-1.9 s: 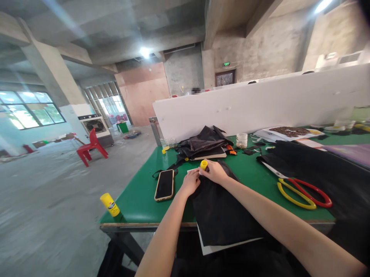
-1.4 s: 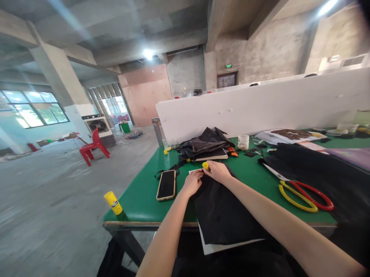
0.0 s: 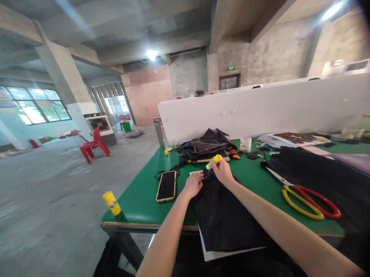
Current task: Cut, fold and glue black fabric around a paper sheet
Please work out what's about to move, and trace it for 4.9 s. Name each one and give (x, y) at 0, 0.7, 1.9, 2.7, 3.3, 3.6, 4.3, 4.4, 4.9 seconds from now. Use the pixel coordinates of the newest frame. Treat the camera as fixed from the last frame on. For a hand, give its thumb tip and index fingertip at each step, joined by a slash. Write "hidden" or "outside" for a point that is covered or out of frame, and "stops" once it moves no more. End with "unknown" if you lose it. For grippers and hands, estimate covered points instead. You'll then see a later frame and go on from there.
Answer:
yellow glue stick: (214, 162) (207, 169) (207, 169) (210, 165) (205, 167) (209, 165) (216, 162) (211, 165) (225, 154)
right hand: (210, 164)/(211, 166) (205, 170)/(208, 171) (206, 171)/(209, 170) (208, 169)/(211, 168) (204, 171)/(206, 169) (209, 167)/(211, 166) (211, 164)/(213, 166) (209, 167)/(211, 169) (222, 155)/(224, 155)

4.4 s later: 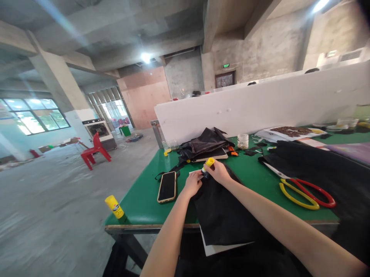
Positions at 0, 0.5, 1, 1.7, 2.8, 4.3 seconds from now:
yellow glue stick: (209, 164) (222, 152) (243, 157) (239, 160) stops
left hand: (200, 181)/(204, 173) (199, 181)/(204, 174) (200, 177)/(202, 171) (196, 173)/(195, 172) (192, 173)/(191, 171) (186, 171)/(186, 172)
right hand: (206, 166)/(209, 167) (219, 154)/(221, 153) (239, 156)/(244, 155) (233, 157)/(242, 153) (191, 170)/(191, 170) (186, 169)/(186, 169)

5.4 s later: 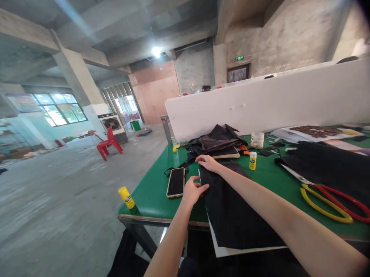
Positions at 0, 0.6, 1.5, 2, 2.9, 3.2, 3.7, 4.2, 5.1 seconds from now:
left hand: (209, 184)/(201, 178) (205, 185)/(199, 179) (207, 188)/(202, 180) (207, 189)/(202, 180) (210, 188)/(198, 178) (210, 189)/(198, 180) (206, 194)/(202, 183) (207, 197)/(212, 190) (225, 240)/(222, 199)
right hand: (196, 162)/(196, 161) (196, 169)/(195, 166) (199, 158)/(200, 156) (197, 161)/(197, 159) (197, 169)/(198, 165) (197, 168)/(198, 166) (196, 170)/(197, 166) (195, 170)/(195, 166) (211, 156)/(209, 155)

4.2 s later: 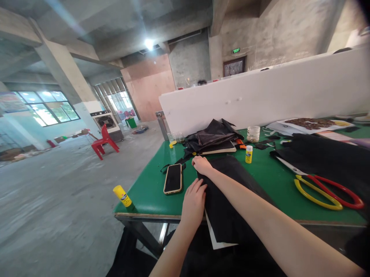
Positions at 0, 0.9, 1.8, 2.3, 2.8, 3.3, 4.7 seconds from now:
black fabric piece: (230, 205) (231, 205) (235, 207) (230, 205) (232, 205) (233, 203) (240, 197)
left hand: (203, 193)/(208, 185) (221, 234)/(218, 194) (218, 243)/(217, 199) (203, 160)/(203, 158) (210, 159)/(209, 157) (209, 167)/(204, 162) unknown
right hand: (191, 166)/(192, 161) (207, 152)/(205, 150) (193, 175)/(194, 166) (195, 176)/(193, 167) unknown

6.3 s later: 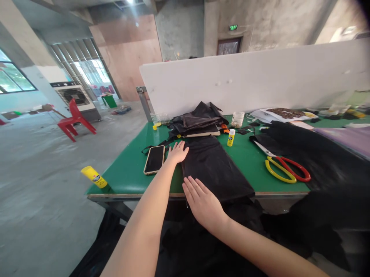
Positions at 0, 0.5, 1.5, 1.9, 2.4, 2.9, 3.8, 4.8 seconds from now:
black fabric piece: (215, 169) (214, 167) (218, 169) (217, 169) (210, 165) (210, 176) (215, 169) (216, 169)
left hand: (188, 147)/(185, 141) (188, 147)/(185, 141) (199, 144)/(190, 139) (199, 144)/(187, 140) (192, 144)/(184, 140) (190, 148)/(186, 142) (192, 144)/(183, 141) (195, 145)/(184, 140)
right hand: (190, 198)/(183, 185) (189, 198)/(183, 185) (189, 198)/(183, 184) (189, 197)/(183, 184) (191, 186)/(181, 177) (190, 159)/(192, 149) (187, 205)/(183, 188) (192, 196)/(185, 186)

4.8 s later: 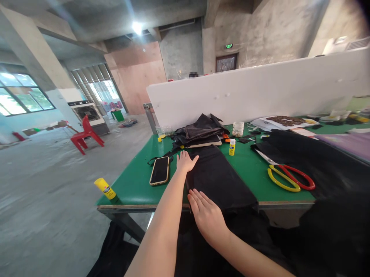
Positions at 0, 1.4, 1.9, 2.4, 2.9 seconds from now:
right hand: (195, 206)/(189, 196) (191, 186)/(190, 170) (190, 200)/(181, 188) (192, 212)/(185, 199) (185, 207)/(180, 195)

